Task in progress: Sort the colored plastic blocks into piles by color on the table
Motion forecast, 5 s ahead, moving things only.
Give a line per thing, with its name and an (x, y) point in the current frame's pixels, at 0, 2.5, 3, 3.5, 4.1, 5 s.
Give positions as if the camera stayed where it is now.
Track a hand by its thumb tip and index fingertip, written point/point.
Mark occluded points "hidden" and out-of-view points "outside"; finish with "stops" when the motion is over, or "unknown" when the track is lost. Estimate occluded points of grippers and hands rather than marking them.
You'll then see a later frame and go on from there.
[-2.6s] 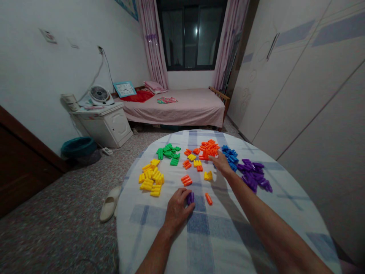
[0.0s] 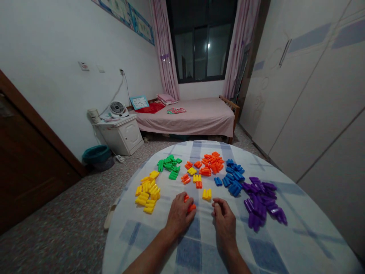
yellow block: (197, 178) (197, 178) (197, 178) (197, 178) (202, 182) (193, 210)
orange block: (199, 185) (199, 185) (199, 185) (199, 185) (203, 186) (199, 210)
left hand: (195, 211)/(195, 203) (191, 166)/(193, 165) (193, 166)/(193, 163) (193, 175)/(194, 171) (199, 183)/(208, 180) (194, 214)/(200, 202)

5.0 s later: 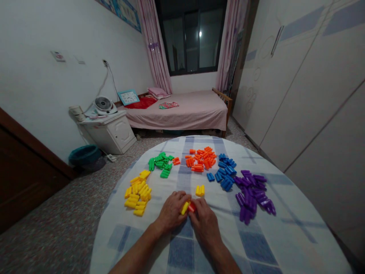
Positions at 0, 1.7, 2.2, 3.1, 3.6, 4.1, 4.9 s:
yellow block: (200, 190) (201, 191) (174, 194) hidden hidden hidden hidden
orange block: (192, 207) hidden (191, 173) stops
pile of yellow blocks: (138, 193) (138, 193) (138, 193) (138, 193) (138, 193) (138, 193) (151, 198)
pile of purple blocks: (253, 194) (253, 194) (253, 194) (253, 194) (253, 194) (253, 194) (244, 192)
left hand: (186, 212)/(192, 199) (200, 180)/(199, 175) (170, 198)/(176, 193) (141, 211)/(143, 198) (148, 210)/(149, 197) (147, 210)/(149, 196) (146, 181)/(151, 176)

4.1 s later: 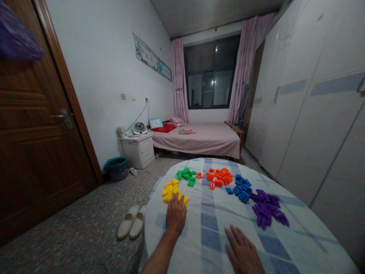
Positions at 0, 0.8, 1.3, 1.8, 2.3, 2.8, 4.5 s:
pile of yellow blocks: (173, 192) (181, 201) (208, 210) (207, 200) (207, 200) (207, 200) hidden
pile of purple blocks: (268, 209) (262, 214) (230, 219) (231, 226) (231, 226) (231, 226) hidden
pile of green blocks: (187, 176) (187, 176) (187, 176) (195, 182) (203, 188) (201, 191) hidden
pile of blue blocks: (242, 188) (242, 188) (242, 188) (244, 188) (224, 199) (223, 204) hidden
left hand: (183, 205)/(183, 196) (180, 185)/(181, 183) (203, 188)/(204, 183) unknown
right hand: (229, 248)/(225, 233) (263, 197)/(262, 194) (235, 194)/(231, 188) (250, 181)/(248, 179) (228, 187)/(224, 182) (228, 170)/(225, 169) unknown

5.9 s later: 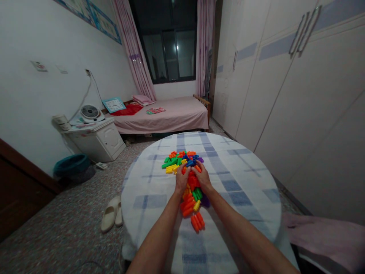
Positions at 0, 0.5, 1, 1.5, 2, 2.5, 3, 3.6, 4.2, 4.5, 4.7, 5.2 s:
heap of mixed colored blocks: (188, 180) (189, 179) (189, 168) (187, 169) (187, 167) (189, 167) (190, 166) (192, 166) (192, 173) (191, 170) (189, 170) (192, 170)
left hand: (189, 167)/(187, 164) (194, 232)/(189, 191) (188, 179)/(183, 169) (170, 163)/(170, 160) (188, 159)/(188, 155) (173, 147)/(173, 148) (189, 150)/(191, 150) (190, 176)/(193, 170) (191, 193)/(183, 173) (192, 176)/(187, 167) (185, 175)/(182, 168) (179, 169)/(178, 166)
right hand: (193, 167)/(194, 160) (203, 233)/(199, 194) (193, 181)/(192, 167) (203, 158)/(206, 156) (195, 156)/(193, 155) (205, 152)/(203, 150) (201, 155)/(199, 151) (198, 171)/(194, 164) (200, 188)/(202, 170) (194, 171)/(194, 156) (196, 172)/(195, 155) (201, 196)/(203, 177)

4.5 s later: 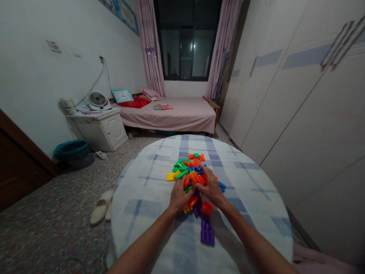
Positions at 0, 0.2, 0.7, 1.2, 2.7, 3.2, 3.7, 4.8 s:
left hand: (193, 187)/(188, 175) (185, 184)/(183, 176) (180, 176)/(179, 172) (175, 190)/(174, 183) (192, 210)/(193, 200) (194, 212)/(192, 202) (187, 200)/(187, 199) (182, 197)/(183, 195)
right hand: (196, 182)/(199, 165) (199, 185)/(201, 165) (200, 212)/(205, 190) (212, 209)/(212, 196) (200, 223)/(195, 210) (201, 221)/(196, 214) (211, 215)/(208, 202) (202, 226)/(194, 214)

